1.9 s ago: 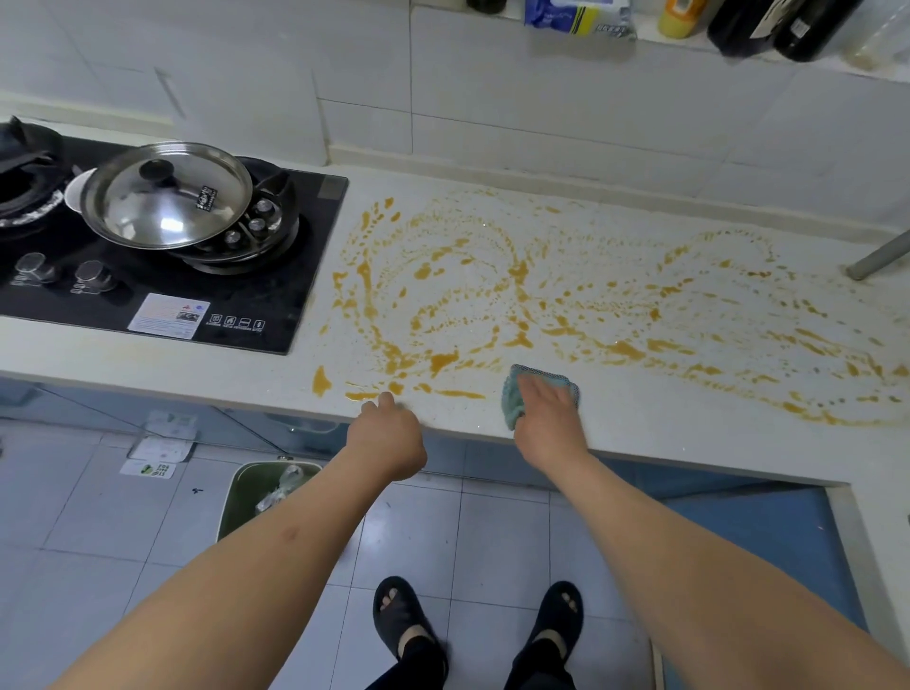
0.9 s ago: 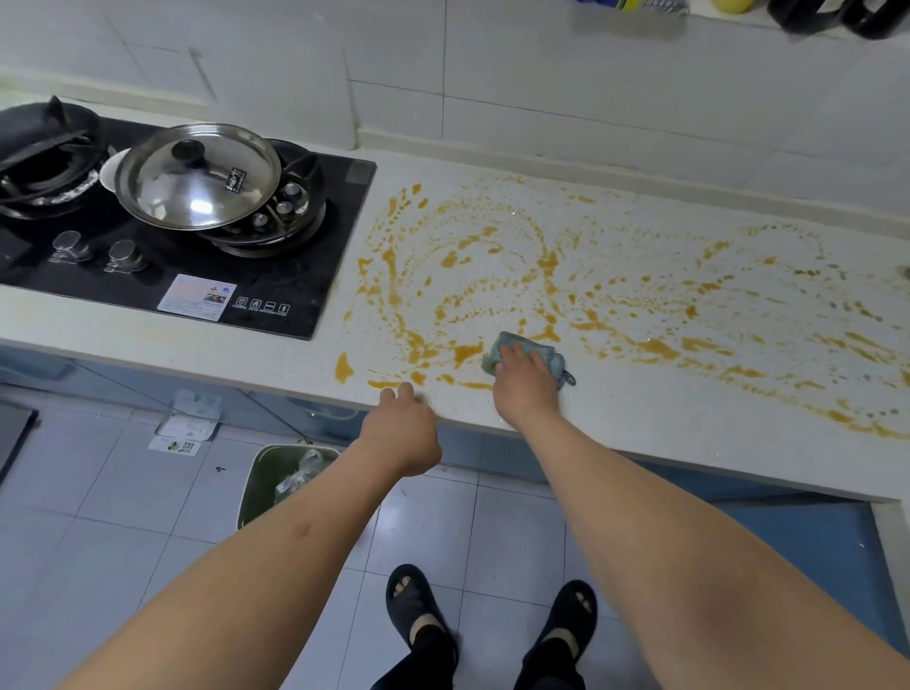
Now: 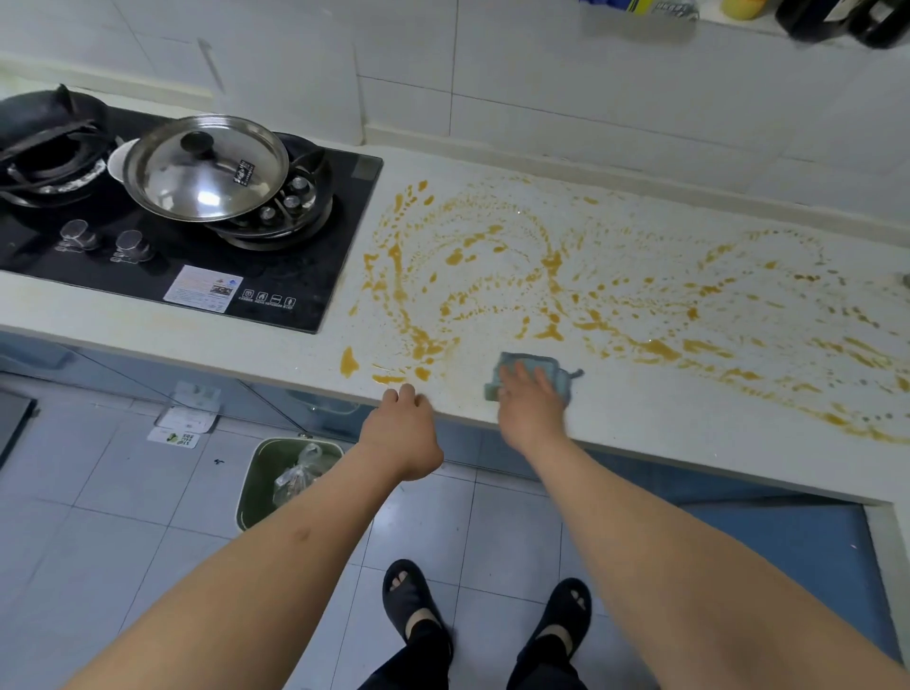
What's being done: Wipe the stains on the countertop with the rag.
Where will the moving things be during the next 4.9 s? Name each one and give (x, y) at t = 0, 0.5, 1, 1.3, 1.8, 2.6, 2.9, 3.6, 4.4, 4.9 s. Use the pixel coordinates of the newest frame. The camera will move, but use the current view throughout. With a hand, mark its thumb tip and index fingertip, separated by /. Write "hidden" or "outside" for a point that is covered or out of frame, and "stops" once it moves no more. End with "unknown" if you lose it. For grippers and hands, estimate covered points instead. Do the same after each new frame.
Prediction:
blue-green rag: (530, 378) (536, 392) (489, 368) (490, 364) (433, 336) (418, 375) (486, 376) (454, 360) (463, 375) (474, 372)
left hand: (425, 440)/(418, 409) (422, 436)/(418, 412) (418, 431)/(411, 435) (342, 387)/(340, 390) (274, 401)/(289, 377) (270, 400)/(287, 377) (274, 401)/(284, 379) (272, 403)/(285, 378) (286, 393)/(286, 391) (357, 387)/(364, 375)
right hand: (509, 394)/(505, 363) (522, 407)/(513, 382) (456, 400)/(465, 358) (473, 377)/(468, 365) (408, 342)/(414, 329) (400, 394)/(395, 396) (477, 379)/(473, 395) (456, 371)/(462, 343) (435, 389)/(438, 358) (443, 391)/(449, 352)

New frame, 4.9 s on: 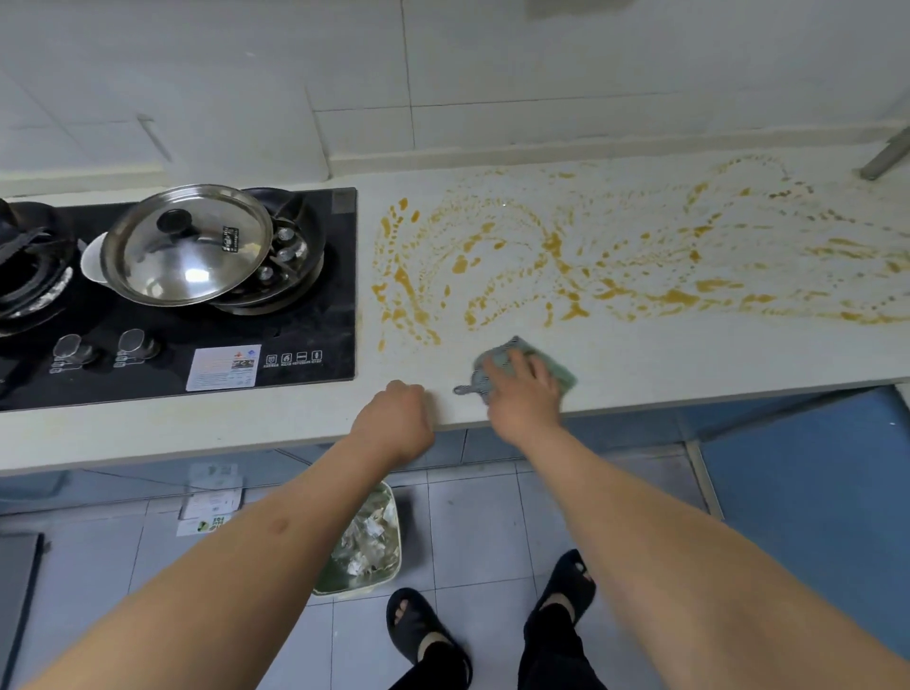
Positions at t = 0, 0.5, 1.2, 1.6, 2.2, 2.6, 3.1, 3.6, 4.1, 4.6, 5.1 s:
blue-green rag: (520, 370) (621, 365) (765, 354) (688, 359) (894, 355) outside outside outside outside (877, 294) (896, 295)
left hand: (420, 419)/(418, 405) (536, 399)/(533, 370) (630, 397)/(621, 373) (639, 366)/(623, 363) (789, 358)/(767, 346) (840, 349)/(774, 330) (844, 354)/(783, 342) (853, 356)/(799, 348) (820, 352)/(789, 349) (787, 365)/(718, 344) (785, 372)/(750, 365)
right hand: (497, 397)/(488, 358) (597, 386)/(587, 358) (733, 377)/(729, 338) (678, 384)/(657, 349) (877, 371)/(859, 340) outside outside outside/(908, 296) outside (880, 320)/(866, 290) outside/(892, 290)

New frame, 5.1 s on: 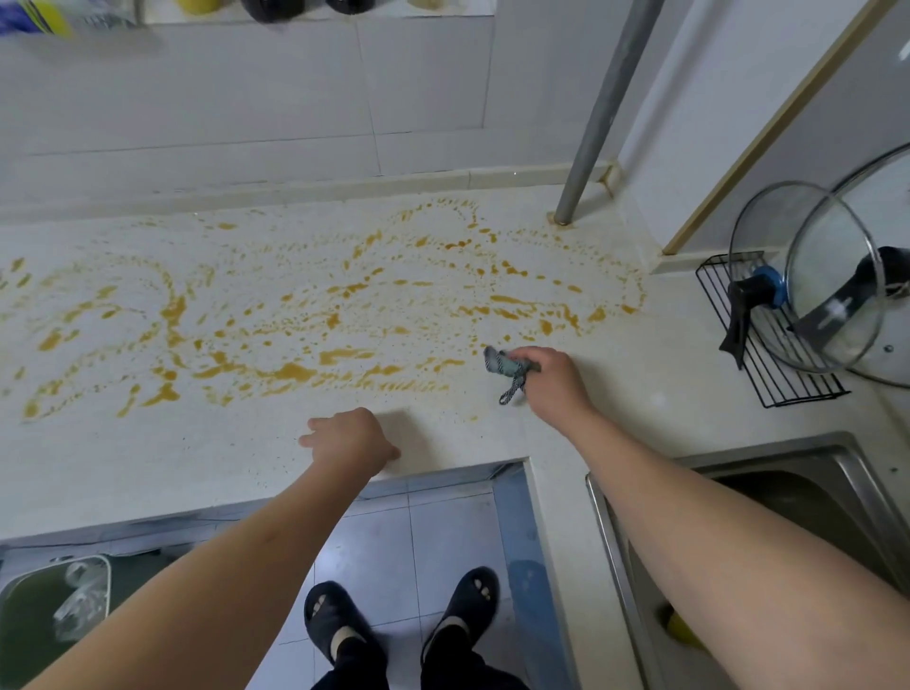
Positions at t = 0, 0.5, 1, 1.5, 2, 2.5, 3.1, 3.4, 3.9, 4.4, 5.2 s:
blue-green rag: (508, 367) (447, 343) (458, 439) (508, 376) (409, 385) (398, 347) (415, 332) (385, 347) (344, 394) (322, 370) (338, 385)
left hand: (393, 455)/(357, 448) (394, 450)/(351, 436) (394, 451)/(350, 438) (374, 436)/(337, 460) (274, 449)/(206, 432) (272, 453)/(207, 436) (270, 456)/(218, 443) (272, 453)/(210, 438) (272, 452)/(204, 433) (272, 454)/(204, 435) (270, 455)/(215, 437)
right hand: (533, 377)/(504, 362) (458, 365)/(449, 337) (493, 433)/(463, 441) (529, 384)/(507, 374) (433, 405)/(420, 389) (404, 374)/(408, 350) (430, 325)/(407, 323) (393, 359)/(399, 338) (360, 401)/(341, 394) (322, 396)/(325, 371) (365, 379)/(353, 359)

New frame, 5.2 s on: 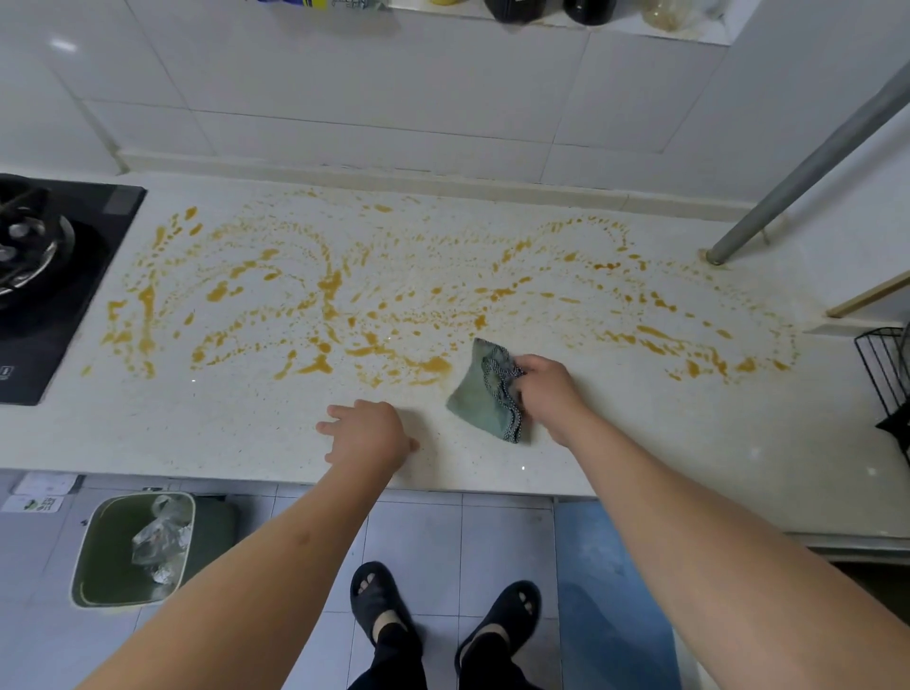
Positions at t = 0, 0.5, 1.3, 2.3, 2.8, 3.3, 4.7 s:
blue-green rag: (488, 390) (526, 366) (520, 374) (527, 400) (746, 423) (824, 387) (761, 343)
left hand: (412, 444)/(358, 415) (411, 441)/(356, 408) (416, 443)/(351, 405) (465, 413)/(457, 421) (604, 397)/(569, 373) (634, 414)/(554, 350) (633, 419)/(556, 349)
right hand: (519, 389)/(504, 365) (511, 390)/(520, 359) (505, 394)/(526, 361) (509, 427)/(506, 388) (729, 448)/(732, 407) (794, 406)/(814, 366) (738, 362)/(744, 328)

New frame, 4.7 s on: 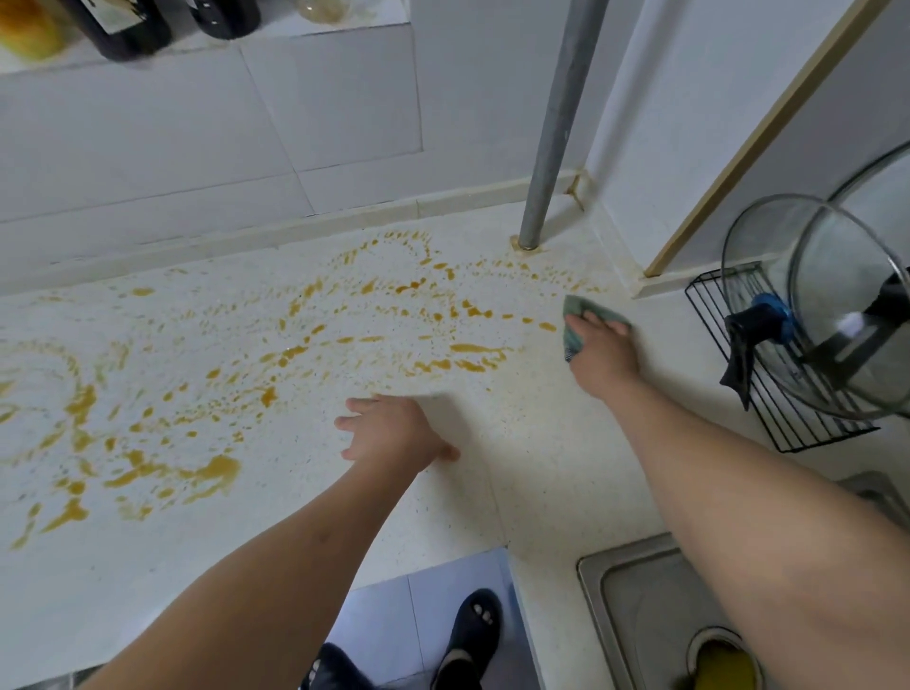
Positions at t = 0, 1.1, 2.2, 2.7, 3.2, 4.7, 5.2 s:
blue-green rag: (589, 324) (583, 364) (504, 377) (516, 354) (661, 373) (455, 326) (372, 401)
left hand: (457, 459)/(362, 402) (458, 458)/(378, 411) (459, 456)/(378, 411) (458, 456)/(374, 406) (460, 454)/(369, 399) (373, 448)/(337, 435) (369, 445)/(342, 439)
right hand: (570, 351)/(570, 312) (591, 365)/(596, 336) (504, 407)/(498, 365) (499, 397)/(502, 341) (633, 410)/(656, 357) (459, 359)/(441, 322) (389, 414)/(369, 410)

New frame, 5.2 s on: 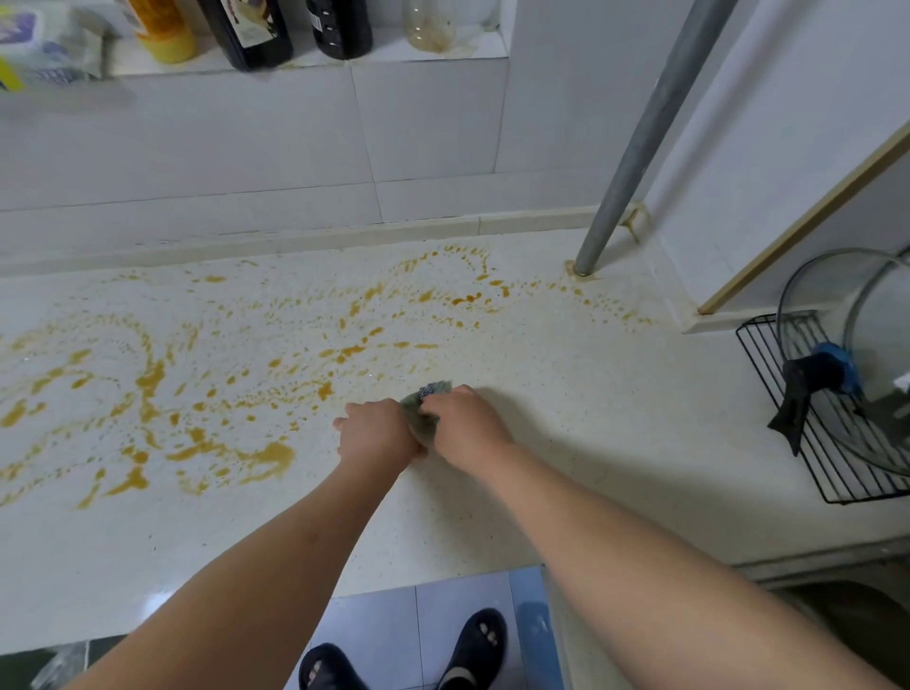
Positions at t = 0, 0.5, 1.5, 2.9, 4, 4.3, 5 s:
blue-green rag: (425, 405) (483, 367) (468, 387) (582, 318) (524, 297) (480, 299) (583, 333)
left hand: (420, 448)/(393, 439) (422, 451)/(387, 436) (424, 453)/(383, 433) (535, 414)/(507, 355) (434, 423)/(410, 392) (438, 442)/(412, 389) (430, 442)/(415, 394)
right hand: (441, 420)/(420, 414) (495, 371)/(481, 354) (446, 406)/(436, 371) (572, 329)/(554, 304) (513, 305)/(501, 279) (471, 316)/(453, 286) (572, 337)/(562, 312)

